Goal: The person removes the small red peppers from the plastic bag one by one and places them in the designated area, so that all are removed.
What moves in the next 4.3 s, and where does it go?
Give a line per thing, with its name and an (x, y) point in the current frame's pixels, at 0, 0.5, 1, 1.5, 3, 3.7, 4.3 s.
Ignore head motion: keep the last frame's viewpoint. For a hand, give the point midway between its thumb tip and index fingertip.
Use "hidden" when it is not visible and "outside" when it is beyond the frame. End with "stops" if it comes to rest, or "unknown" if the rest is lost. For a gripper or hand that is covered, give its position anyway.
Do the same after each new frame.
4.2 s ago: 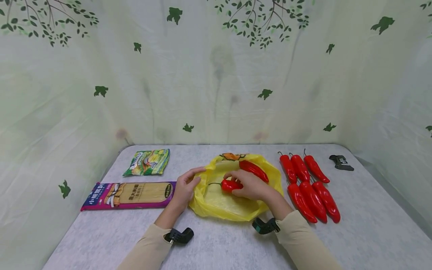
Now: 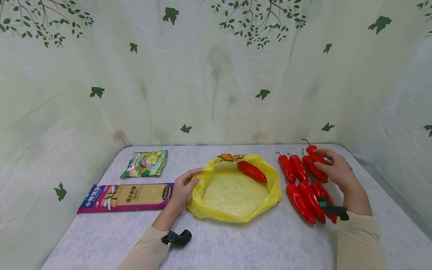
red pepper: (317, 157) (327, 168) (326, 173) (324, 172) hidden (323, 172) (323, 172)
right hand: (307, 157) (320, 165) (321, 171) (319, 171) (286, 148) (260, 153) (242, 164)

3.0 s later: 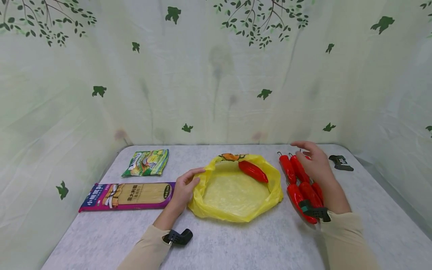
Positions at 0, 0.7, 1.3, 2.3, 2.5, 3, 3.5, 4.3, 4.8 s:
red pepper: (253, 171) (253, 171) (253, 171) (250, 172) (250, 173) (248, 174) (244, 182) (242, 191) (241, 196)
right hand: (287, 148) (261, 153) (243, 163) (237, 174) (237, 176) (236, 179) (235, 179) (232, 190) (231, 196)

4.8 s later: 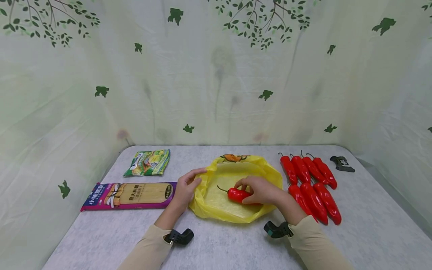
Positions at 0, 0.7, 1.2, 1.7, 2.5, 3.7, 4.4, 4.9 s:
red pepper: (242, 197) (243, 197) (248, 186) (260, 176) (297, 168) (329, 177) (339, 187) (337, 192)
right hand: (232, 196) (231, 194) (235, 177) (250, 166) (286, 158) (316, 167) (326, 177) (325, 183)

